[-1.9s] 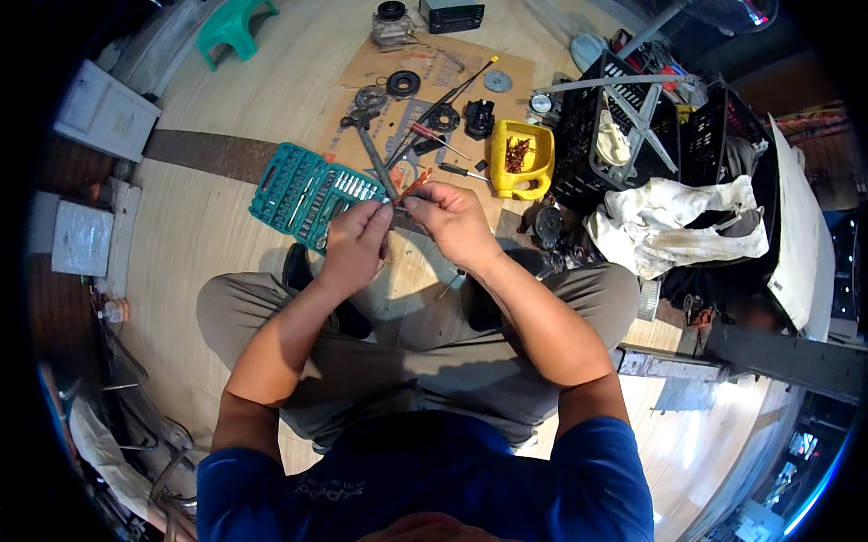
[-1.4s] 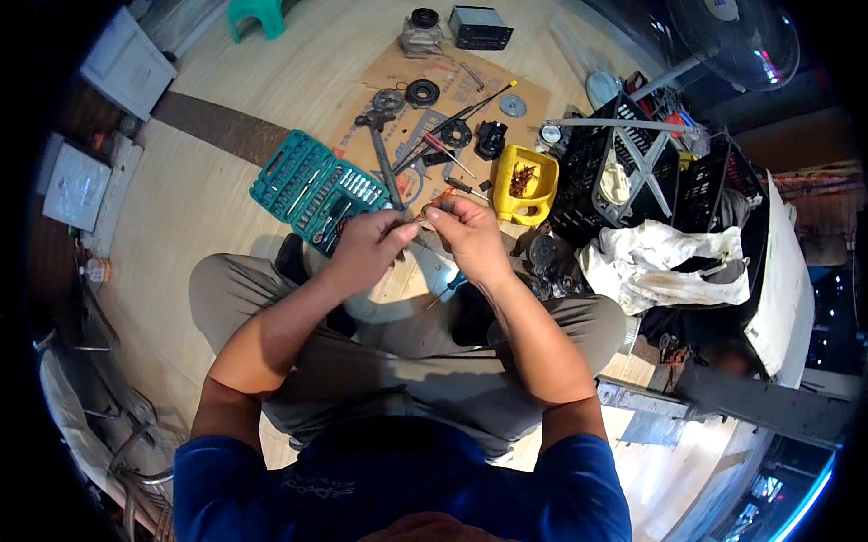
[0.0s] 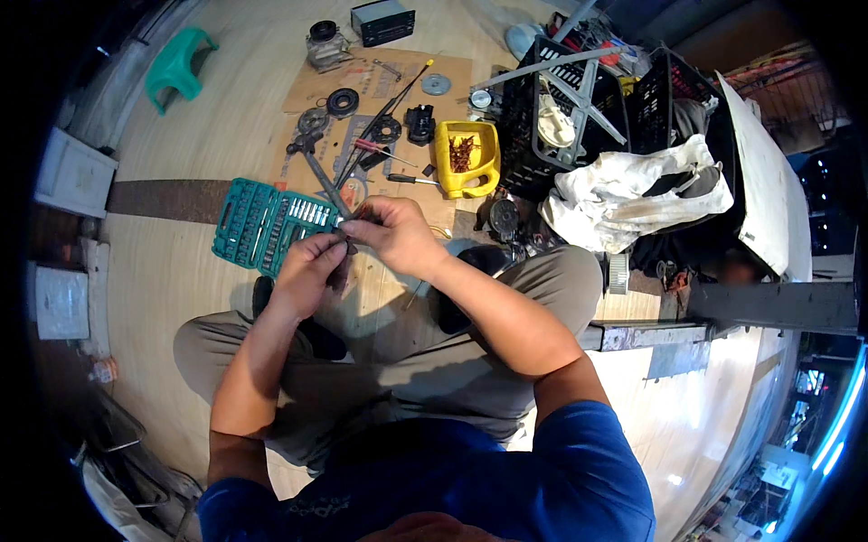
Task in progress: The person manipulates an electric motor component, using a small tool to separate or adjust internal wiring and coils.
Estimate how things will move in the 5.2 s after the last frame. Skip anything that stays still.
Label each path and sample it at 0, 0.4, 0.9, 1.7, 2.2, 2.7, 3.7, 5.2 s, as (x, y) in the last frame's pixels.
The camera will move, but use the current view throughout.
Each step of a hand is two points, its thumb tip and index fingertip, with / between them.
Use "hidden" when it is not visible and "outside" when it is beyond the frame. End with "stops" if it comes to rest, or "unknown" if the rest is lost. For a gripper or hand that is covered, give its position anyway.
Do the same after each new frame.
right hand: (347, 230)/(349, 230) (347, 229)/(346, 230) (347, 228)/(346, 227) (348, 229)/(349, 230) (349, 228)/(354, 228) (351, 231)/(351, 228) (355, 229)/(359, 230) (370, 220)/(373, 224)

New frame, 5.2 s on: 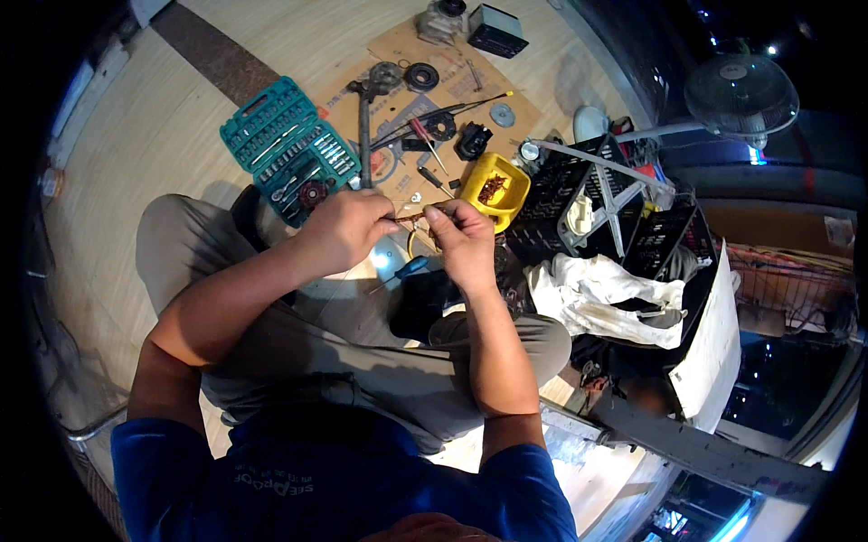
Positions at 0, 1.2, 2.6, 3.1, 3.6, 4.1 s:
left hand: (393, 227)/(387, 218) (395, 230)/(393, 222) (396, 242)/(393, 225) (394, 233)/(389, 235) (395, 232)/(396, 236) (393, 223)/(392, 216)

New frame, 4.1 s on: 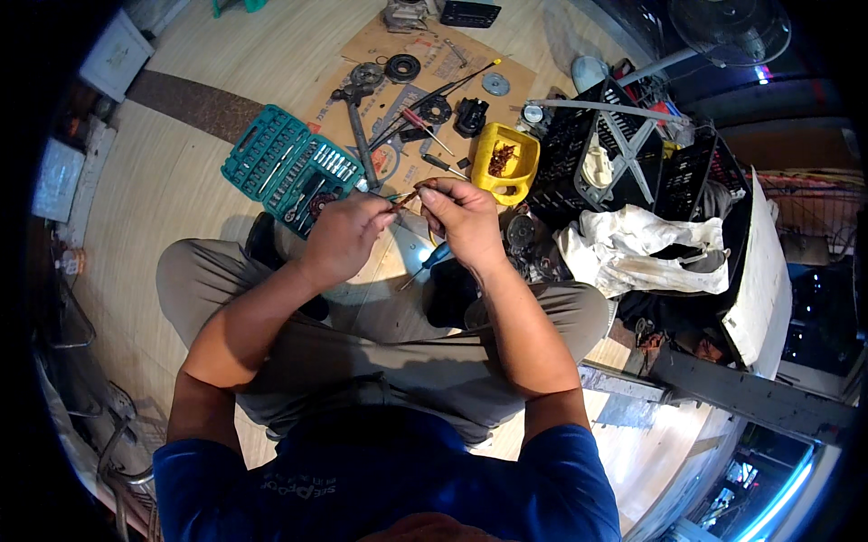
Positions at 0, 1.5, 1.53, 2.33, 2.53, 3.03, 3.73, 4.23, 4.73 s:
left hand: (389, 216)/(388, 209) (398, 233)/(404, 238) (399, 232)/(403, 237) (396, 225)/(390, 235) (399, 239)/(401, 252) (402, 234)/(399, 245) (395, 220)/(393, 250) (398, 227)/(394, 250) (397, 225)/(391, 237)

